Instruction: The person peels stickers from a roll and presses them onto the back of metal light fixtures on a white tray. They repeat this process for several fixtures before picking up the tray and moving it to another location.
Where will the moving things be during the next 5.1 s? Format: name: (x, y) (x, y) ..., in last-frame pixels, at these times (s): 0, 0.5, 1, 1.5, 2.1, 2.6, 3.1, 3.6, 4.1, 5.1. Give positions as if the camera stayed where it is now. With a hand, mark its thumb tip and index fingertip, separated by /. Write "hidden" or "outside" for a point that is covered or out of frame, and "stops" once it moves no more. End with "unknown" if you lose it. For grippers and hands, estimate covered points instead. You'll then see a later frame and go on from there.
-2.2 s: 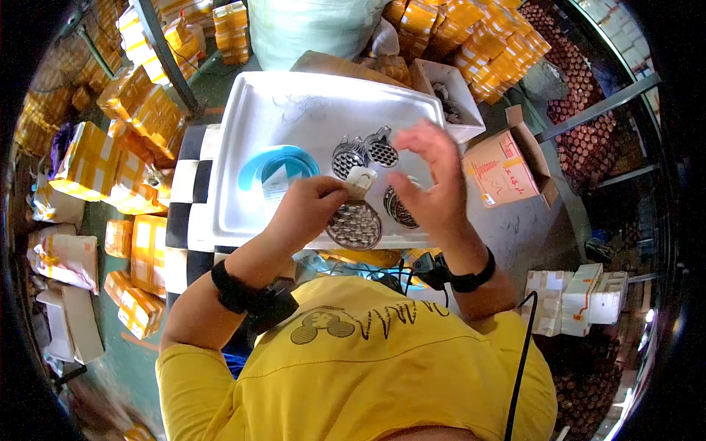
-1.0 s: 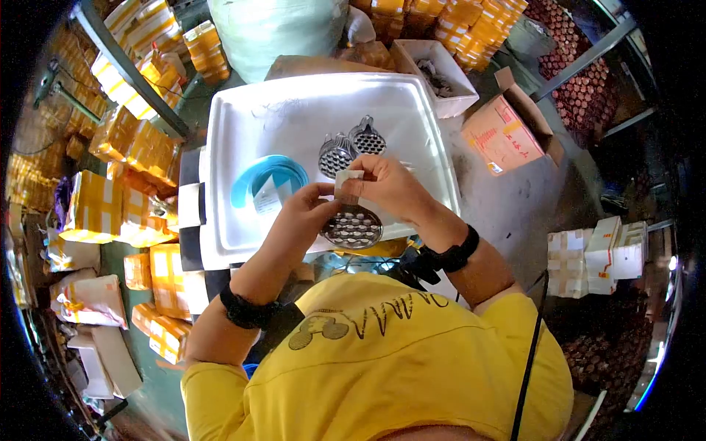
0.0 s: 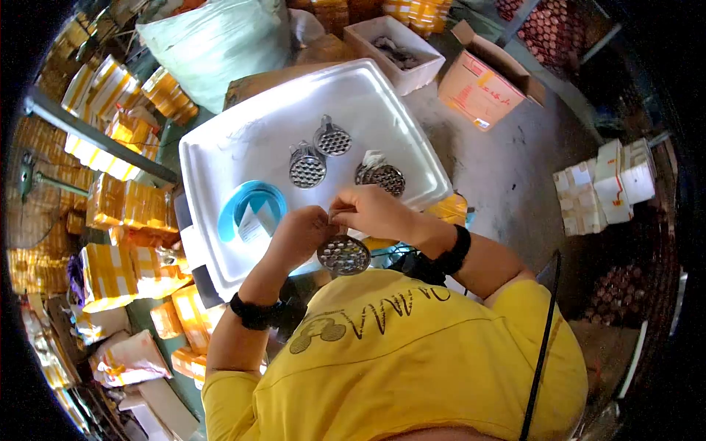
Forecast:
blue sticker roll: (253, 213) (253, 213) (253, 214) (249, 211) (251, 207) (271, 219) stops
round perforated metal fixture: (343, 255) (392, 207) (371, 116) stops
white square sticker: (335, 222) (389, 180) (375, 160) stops
white square sticker: hidden hidden hidden (271, 247) (281, 243) (427, 110) (462, 157) (505, 199) (536, 215) (583, 243)
left hand: (336, 228)/(325, 225) (306, 211)/(307, 207) (257, 258)/(250, 258) (251, 229)/(269, 222) (257, 225)/(274, 217) (203, 245)/(213, 244) (205, 240)/(196, 227) (209, 239)/(207, 234) (258, 273)/(253, 266) (331, 341)/(329, 339)
right hand: (337, 218)/(336, 210) (392, 180)/(392, 177) (315, 206)/(314, 199) (271, 237)/(264, 221) (283, 225)/(277, 224) (442, 123)/(445, 109) (466, 166)/(473, 161) (513, 208)/(515, 208) (559, 229)/(558, 228) (590, 256)/(588, 253)

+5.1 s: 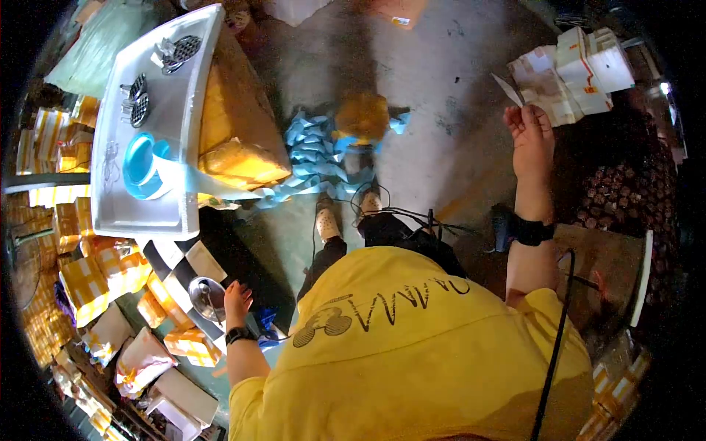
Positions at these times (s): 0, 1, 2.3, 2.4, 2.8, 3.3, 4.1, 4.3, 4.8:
white foam tray: (151, 130) (151, 130) (151, 130) (151, 130) (151, 130) (151, 130) (163, 139) (163, 135) (171, 133)
white square sticker: (507, 90) hidden outside outside outside outside outside outside outside
left hand: (235, 280)/(238, 279) (340, 115)/(336, 114) (375, 42)/(368, 45) (371, 46)/(365, 49) (310, 13)/(301, 17) (260, 22)/(249, 27) (204, 61)/(190, 68) (200, 42)/(190, 49) (151, 63)/(144, 72)
right hand: (528, 109)/(524, 107) (606, 103)/(605, 104) outside outside outside outside outside outside outside

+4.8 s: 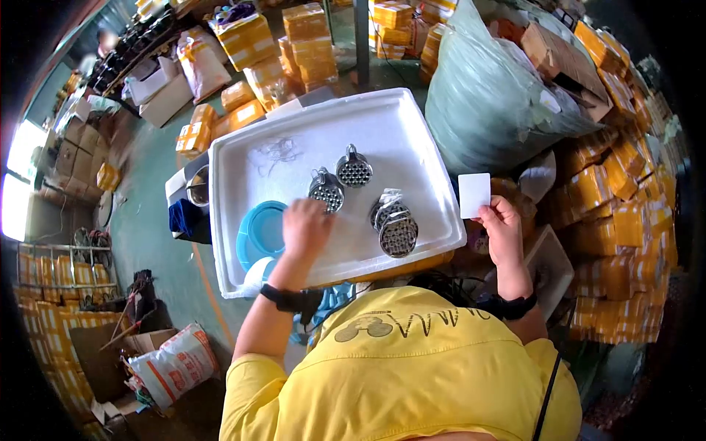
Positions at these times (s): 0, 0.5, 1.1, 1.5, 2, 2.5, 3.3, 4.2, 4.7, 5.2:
round perforated metal fixture: (327, 197) (323, 194) (322, 245) (327, 261) (335, 260) (336, 267) (349, 254) (341, 247) (348, 251) (350, 252)
white square sticker: (474, 195) (479, 201) (343, 209) (334, 228) (341, 234) (350, 243) (344, 224) (336, 211) (344, 214) (344, 216)
left hand: (336, 220)/(327, 210) (316, 198)/(306, 185) (311, 231)/(311, 230) (321, 249)/(327, 231) (330, 246)/(337, 233) (334, 250)/(343, 241) (334, 239)/(343, 229) (333, 225)/(336, 221) (336, 229)/(342, 227) (336, 231)/(343, 230)
right hand: (482, 208)/(479, 207) (485, 214)/(483, 211) (360, 212)/(357, 208) (344, 227)/(331, 215) (352, 239)/(337, 223) (362, 239)/(338, 242) (345, 218)/(345, 214) (342, 220)/(333, 198) (341, 222)/(343, 210) (344, 217)/(348, 212)

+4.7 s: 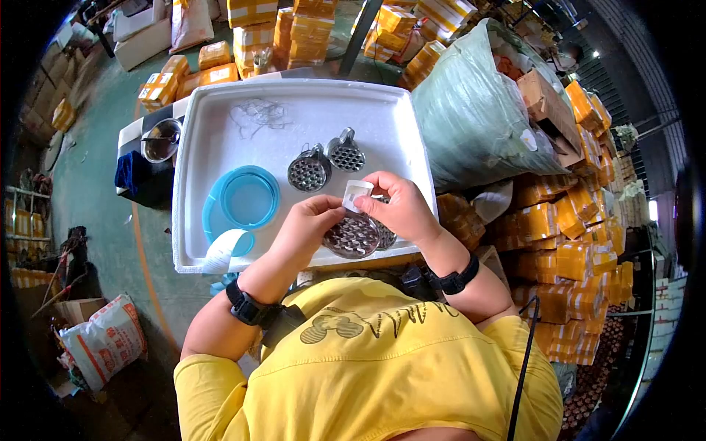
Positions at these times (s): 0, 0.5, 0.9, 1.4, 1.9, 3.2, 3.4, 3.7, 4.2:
round perforated metal fixture: (352, 235) (353, 237) (356, 245) (357, 253) (368, 264) (378, 234) (374, 232) (392, 197) (392, 204)
stack of stickered metal fixtures: (385, 233) (385, 233) (385, 233) (385, 233) (385, 233) (391, 210) (386, 207) (401, 180) (399, 184)
white square sticker: (356, 195) (357, 197) (354, 206) (359, 213) (370, 228) (384, 215) (377, 210) (393, 175) (392, 186)
left hand: (343, 209)/(347, 208) (345, 212)/(348, 212) (353, 221)/(349, 218) (351, 229)/(347, 223) (363, 242)/(360, 237) (365, 243)/(354, 207) (365, 231)/(355, 198) (386, 198)/(372, 171) (378, 201)/(366, 171)
right hand: (356, 202)/(357, 190) (358, 198)/(361, 194) (359, 193)/(360, 201) (359, 228)/(356, 225) (374, 232)/(374, 226) (391, 232)/(389, 202) (384, 222)/(386, 196) (397, 188)/(398, 172) (399, 185)/(405, 166)

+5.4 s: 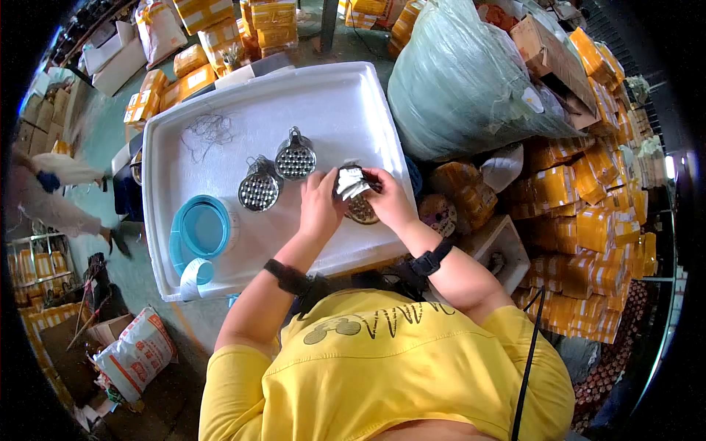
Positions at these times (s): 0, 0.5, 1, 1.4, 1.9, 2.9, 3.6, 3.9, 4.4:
round perforated metal fixture: (363, 207) (354, 193) (355, 194) (348, 195) stops
stack of stickered metal fixtures: (356, 194) (354, 189) (353, 190) (338, 191) stops
white square sticker: (353, 187) (352, 168) stops
white square sticker: hidden hidden hidden hidden hidden (249, 266) (263, 266) (317, 218) (360, 216)
left hand: (341, 200)/(334, 168) (349, 194)/(329, 160) (345, 200)/(329, 170) (178, 266)/(172, 259) (183, 284)/(183, 283) (223, 243)/(235, 235) (233, 254)/(243, 258) (231, 220)/(219, 219) (243, 188)/(234, 180)
right hand: (362, 190)/(367, 172) (366, 177)/(380, 157) (368, 178)/(376, 157) (373, 191)/(369, 170) (256, 259)/(250, 238) (250, 253)/(241, 243) (287, 261)/(281, 258) (353, 227)/(354, 218) (376, 224)/(376, 221)

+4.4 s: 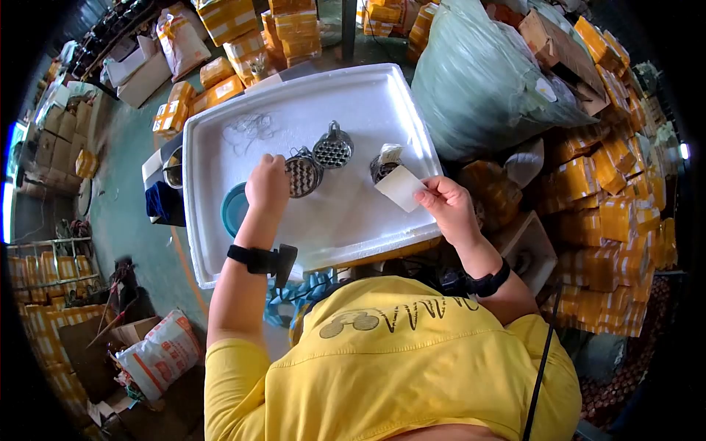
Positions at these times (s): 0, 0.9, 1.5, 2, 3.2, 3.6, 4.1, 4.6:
round perforated metal fixture: (299, 176) (339, 244) (341, 258) (336, 260) (349, 251) stops
white square sticker: (402, 187) (367, 195) (362, 228) (358, 231) (344, 216) stops
left hand: (288, 175)/(279, 167) (334, 229)/(337, 223) (341, 243)/(348, 234) (336, 243)/(343, 235) (337, 232)/(347, 225) (339, 230)/(348, 224) (339, 223)/(343, 223) (336, 226)/(340, 223)
right hand: (416, 193)/(415, 192) (378, 194)/(369, 182) (371, 225)/(358, 212) (378, 214)/(357, 190) (352, 211)/(354, 205) (350, 211)/(354, 207) (347, 209)/(346, 202) (343, 217)/(346, 205)

